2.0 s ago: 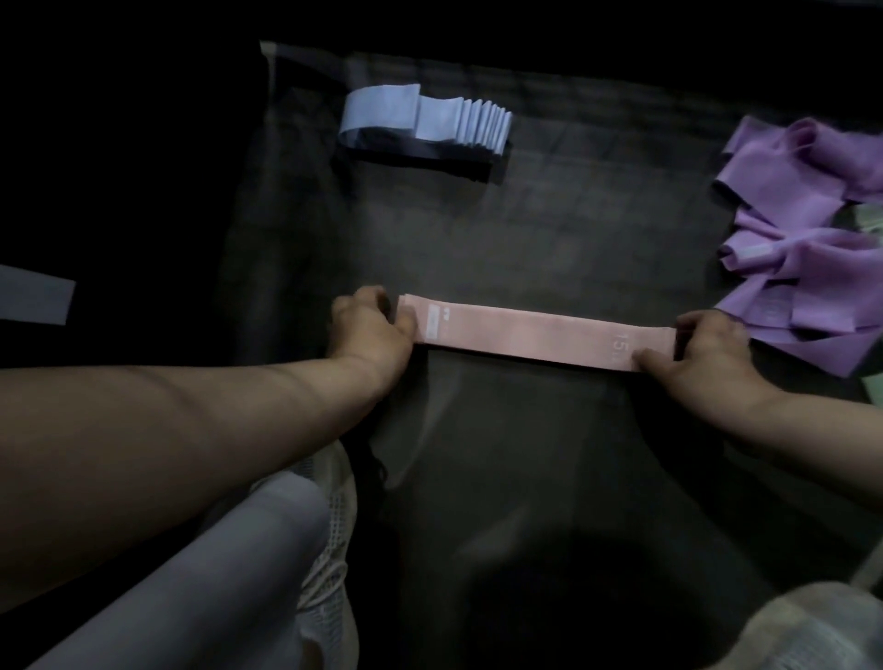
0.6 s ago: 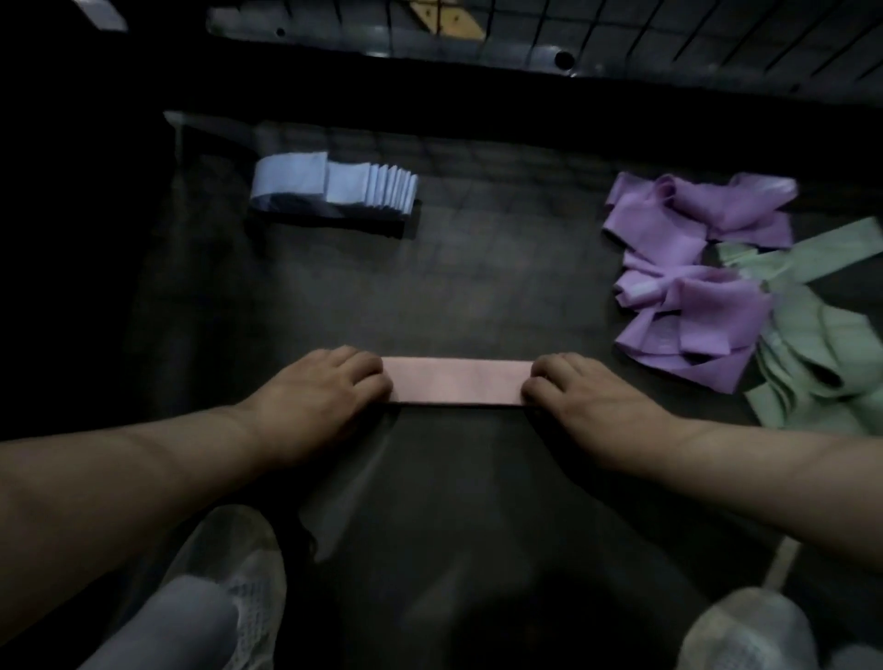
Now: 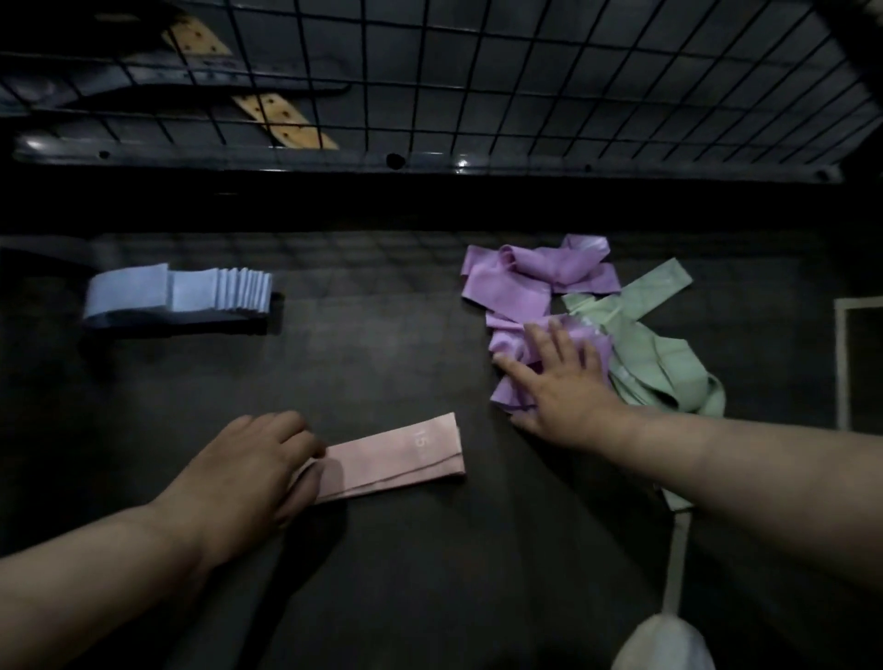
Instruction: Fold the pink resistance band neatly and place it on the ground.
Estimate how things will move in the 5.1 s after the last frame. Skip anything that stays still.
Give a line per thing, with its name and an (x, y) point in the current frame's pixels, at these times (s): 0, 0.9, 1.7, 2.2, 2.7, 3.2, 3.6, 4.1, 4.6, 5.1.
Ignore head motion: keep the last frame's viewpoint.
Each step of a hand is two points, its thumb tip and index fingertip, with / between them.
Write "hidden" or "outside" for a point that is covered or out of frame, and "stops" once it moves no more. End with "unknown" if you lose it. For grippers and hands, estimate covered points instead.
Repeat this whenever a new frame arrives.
stack of pink resistance bands: (338, 468) (350, 465) (342, 473) (335, 474) (332, 476) (327, 475) (327, 478) (316, 481) (372, 473) (410, 451)
purple resistance band: (516, 390) (558, 399) stops
left hand: (319, 471)/(313, 470) (316, 536)/(326, 451) (327, 487)/(335, 441) (211, 484)/(155, 462) (199, 497)/(193, 493) (189, 490)/(184, 496) (187, 494)/(180, 500) (192, 481)/(181, 491) (343, 447)/(323, 458) (438, 457)/(403, 450)
right hand: (509, 413)/(498, 353) (440, 483)/(444, 404) (445, 488)/(442, 429) (450, 438)/(470, 429) (443, 454)/(444, 460) (433, 450)/(449, 448) (433, 450)/(455, 441) (351, 484)/(341, 466) (405, 471)/(388, 465) (429, 465)/(424, 458)

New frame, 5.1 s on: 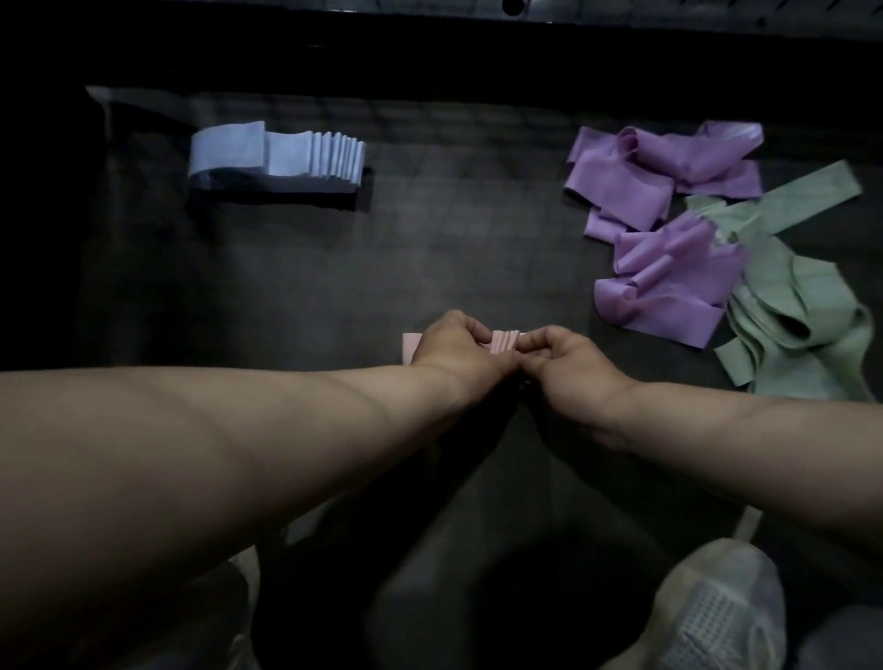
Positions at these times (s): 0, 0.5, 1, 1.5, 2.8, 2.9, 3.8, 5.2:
stack of pink resistance bands: (497, 341) (507, 348) (474, 356) (473, 355) (481, 372) (476, 371) (480, 376) (292, 244)
left hand: (527, 349)/(489, 340) (462, 367)/(502, 355) (427, 353)/(434, 330) (413, 362)/(422, 337) (414, 401)/(436, 373) (414, 398)/(435, 372) (425, 408)/(418, 385) (221, 231)/(206, 218)
right hand: (513, 359)/(510, 350) (494, 361)/(516, 351) (507, 356)/(529, 346) (512, 355)/(535, 332) (528, 395)/(513, 345) (530, 396)/(502, 353) (516, 395)/(516, 347) (316, 239)/(335, 235)

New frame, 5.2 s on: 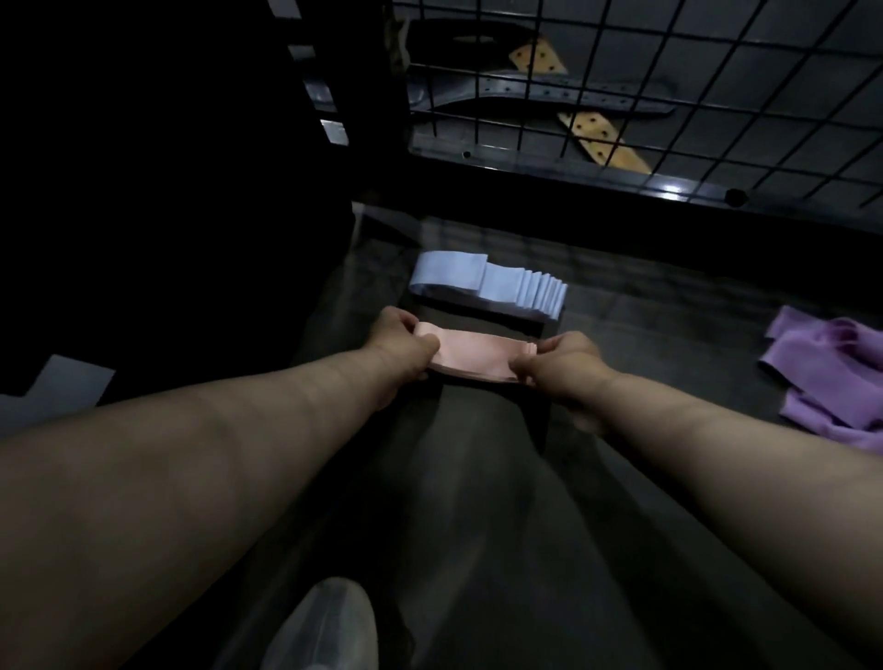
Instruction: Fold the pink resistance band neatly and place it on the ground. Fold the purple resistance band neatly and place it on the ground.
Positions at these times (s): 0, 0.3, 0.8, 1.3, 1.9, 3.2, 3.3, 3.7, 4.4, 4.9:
stack of pink resistance bands: (473, 354) (476, 350) (477, 343) (474, 345) (493, 351) stops
purple resistance band: (821, 366) (821, 366) (821, 366) (821, 366) (829, 365) (706, 450) (715, 455) (749, 486) (771, 447) (709, 489)
left hand: (428, 336)/(417, 321) (444, 368)/(435, 314) (438, 357)/(429, 309) (449, 380)/(418, 312) (559, 401)/(553, 359) (737, 444)/(728, 461) (752, 445)/(745, 467) (839, 455)/(814, 481) (718, 480)/(731, 466) (606, 467)/(617, 476)
right hand: (506, 359)/(518, 357) (506, 355)/(528, 345) (505, 349)/(527, 345) (573, 377)/(588, 372) (770, 406)/(785, 367) outside outside outside (858, 437)/outside (820, 502)/(816, 490)

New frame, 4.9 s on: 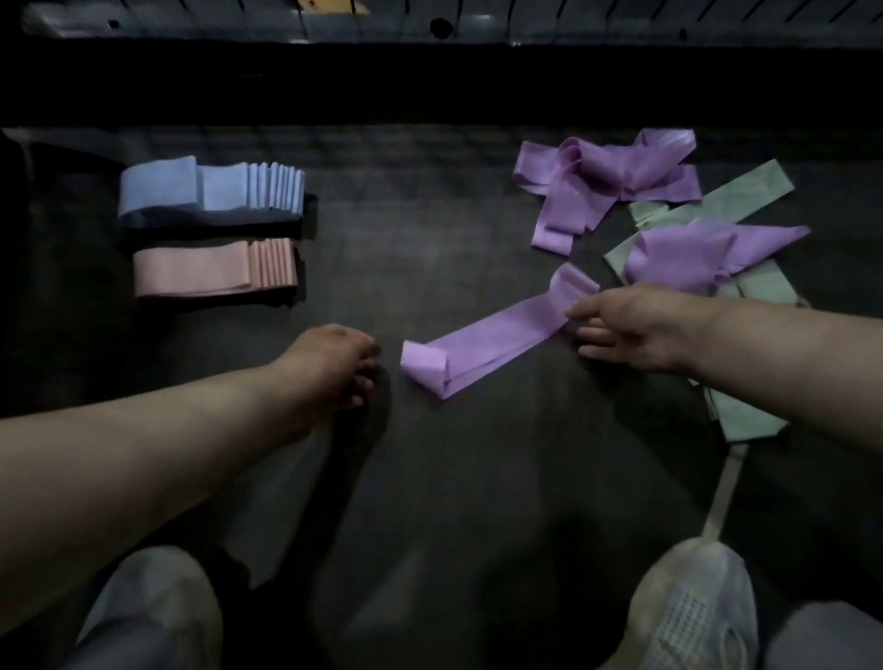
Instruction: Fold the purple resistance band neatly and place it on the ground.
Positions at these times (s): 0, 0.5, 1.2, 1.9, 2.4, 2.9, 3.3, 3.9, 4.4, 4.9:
purple resistance band: (499, 336) (497, 344) (477, 347) (422, 358) (395, 408) (392, 411) (400, 412) stops
left hand: (376, 349)/(384, 354) (416, 370)/(377, 343) (387, 387)/(396, 389) (316, 383)/(312, 383) (278, 413)/(274, 396) (291, 406)/(259, 366) (367, 377)/(359, 328) unknown
right hand: (562, 314)/(563, 305) (492, 382)/(490, 365) (493, 338)/(491, 321) (512, 277)/(543, 311) (526, 389)/(537, 391) (630, 294)/(627, 263) (693, 240)/(707, 223) unknown

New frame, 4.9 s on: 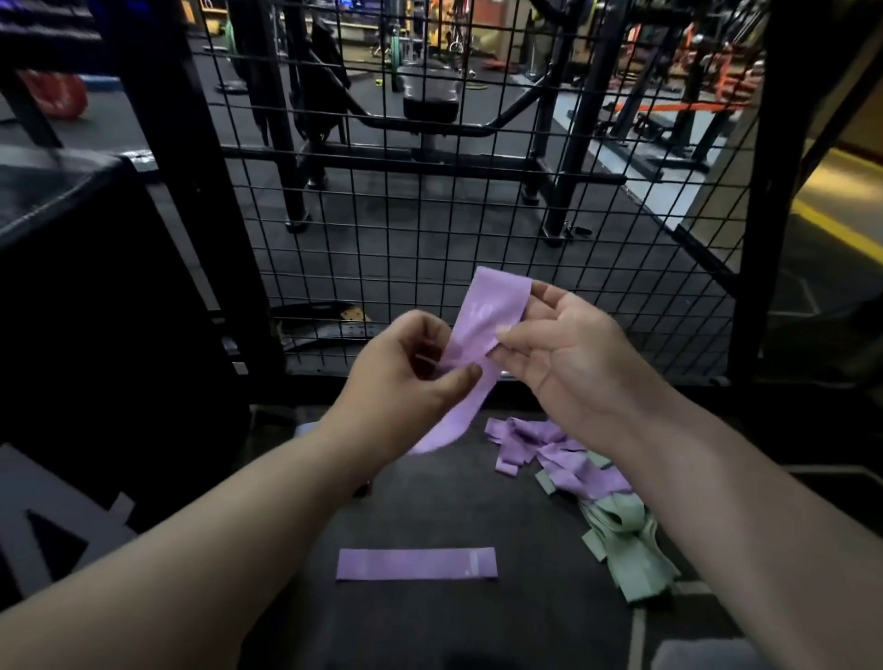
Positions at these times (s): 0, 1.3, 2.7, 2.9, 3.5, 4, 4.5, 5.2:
purple resistance band: (473, 352) (490, 360) (452, 427) (453, 435) (440, 427) (467, 432) (453, 414) (503, 384)
left hand: (480, 371)/(451, 356) (490, 355)/(505, 356) (453, 369)/(485, 362) (445, 369)/(477, 360) (461, 381)/(474, 366) (472, 351)/(470, 368) (476, 367)/(469, 351) (487, 420)/(480, 419)
right hand: (495, 338)/(493, 290) (511, 299)/(490, 274) (465, 399)/(465, 331) (472, 399)/(464, 366) (479, 368)/(457, 329) (481, 360)/(485, 355) (480, 350)/(480, 358) (559, 292)/(550, 298)

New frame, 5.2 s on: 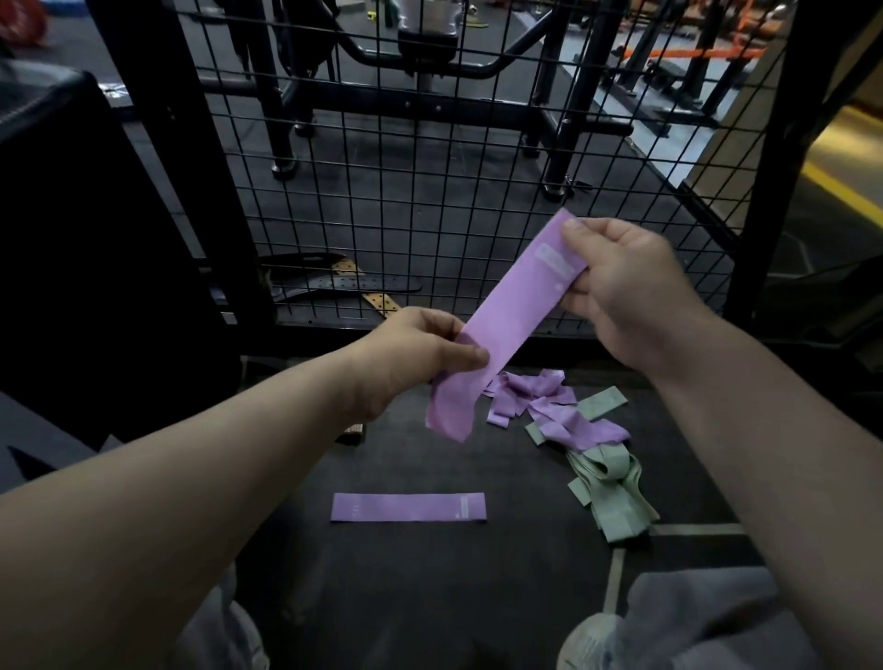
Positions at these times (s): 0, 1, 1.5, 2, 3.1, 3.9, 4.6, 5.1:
purple resistance band: (504, 321) (403, 508) (406, 509) (411, 508) (405, 516) (412, 504) stops
purple resistance band: (577, 427) (577, 427) (577, 427) (577, 427) (577, 427) (568, 409) (471, 336) (457, 294)
left hand: (484, 361)/(478, 360) (324, 503)/(314, 494) (341, 495)/(335, 493) (344, 496)/(339, 492) (338, 497)/(327, 498) (406, 425)/(408, 420) (505, 280)/(505, 264) (456, 269)/(483, 211)
right hand: (565, 227)/(555, 235) (482, 509)/(478, 509) (479, 501)/(479, 503) (486, 502)/(487, 501) (518, 478)/(521, 475) (562, 375)/(556, 368) (521, 231)/(506, 211) (476, 337)/(458, 315)

